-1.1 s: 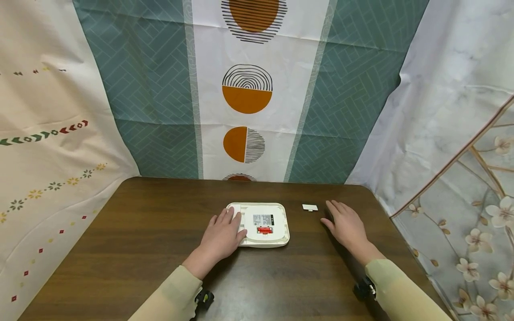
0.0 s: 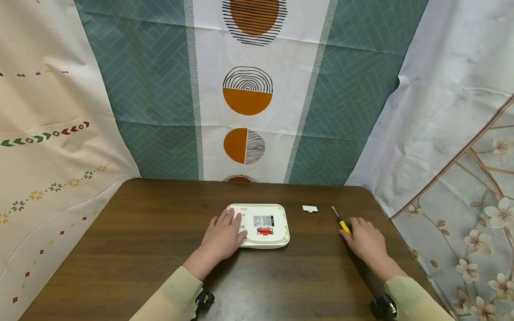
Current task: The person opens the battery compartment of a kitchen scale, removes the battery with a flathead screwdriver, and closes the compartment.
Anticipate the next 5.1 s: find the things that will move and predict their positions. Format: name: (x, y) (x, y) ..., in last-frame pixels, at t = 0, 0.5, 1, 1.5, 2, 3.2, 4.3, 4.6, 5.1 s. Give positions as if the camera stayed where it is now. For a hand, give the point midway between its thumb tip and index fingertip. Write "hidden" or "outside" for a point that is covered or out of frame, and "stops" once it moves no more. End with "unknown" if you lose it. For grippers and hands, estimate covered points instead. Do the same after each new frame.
yellow-handled flathead screwdriver: (343, 225) (343, 224) (347, 218) (335, 216) (316, 215) (292, 223) (282, 221) (287, 219) (294, 220)
right hand: (344, 228) (347, 233) (352, 226) (339, 221) (320, 219) (295, 223) (285, 220) (289, 218) (297, 219)

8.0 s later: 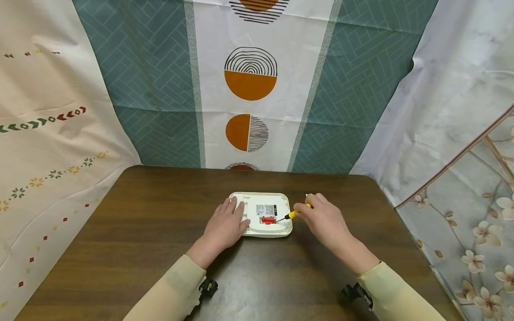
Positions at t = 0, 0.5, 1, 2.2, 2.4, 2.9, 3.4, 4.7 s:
yellow-handled flathead screwdriver: (292, 215) (298, 217) (293, 215) (296, 216) (293, 215) (294, 214) (297, 216) (304, 219)
right hand: (294, 215) (300, 216) (295, 217) (299, 216) (295, 217) (296, 214) (300, 215) (307, 221)

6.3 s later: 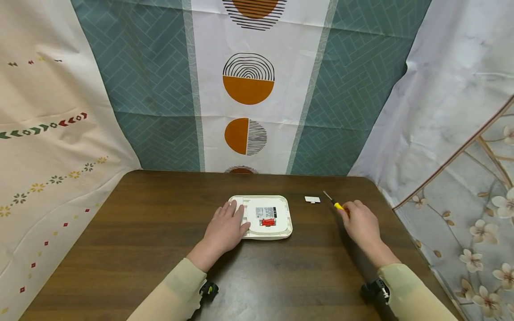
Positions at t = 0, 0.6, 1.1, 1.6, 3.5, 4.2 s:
right hand: (340, 212) (346, 215) (344, 218) (340, 207) (279, 220) (272, 229)

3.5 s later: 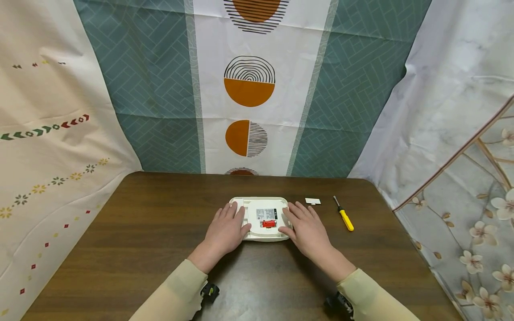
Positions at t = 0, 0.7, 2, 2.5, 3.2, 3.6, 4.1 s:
small red battery: (269, 222) (269, 222) (268, 221) (269, 222) (273, 220) (279, 215) (290, 212)
right hand: (279, 221) (273, 230) (270, 221) (269, 221) (273, 220) (281, 220) (293, 218)

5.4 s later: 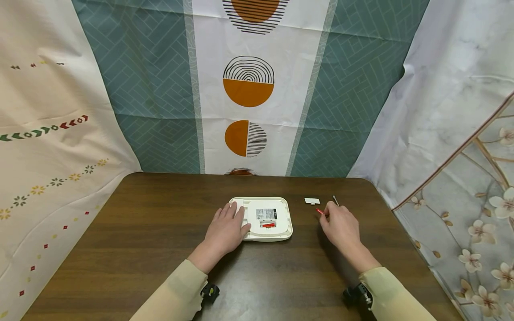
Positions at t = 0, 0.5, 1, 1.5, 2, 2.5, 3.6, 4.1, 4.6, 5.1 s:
right hand: (324, 217) (327, 219) (326, 222) (326, 223) (326, 223) (324, 222) (286, 215) (273, 224) stops

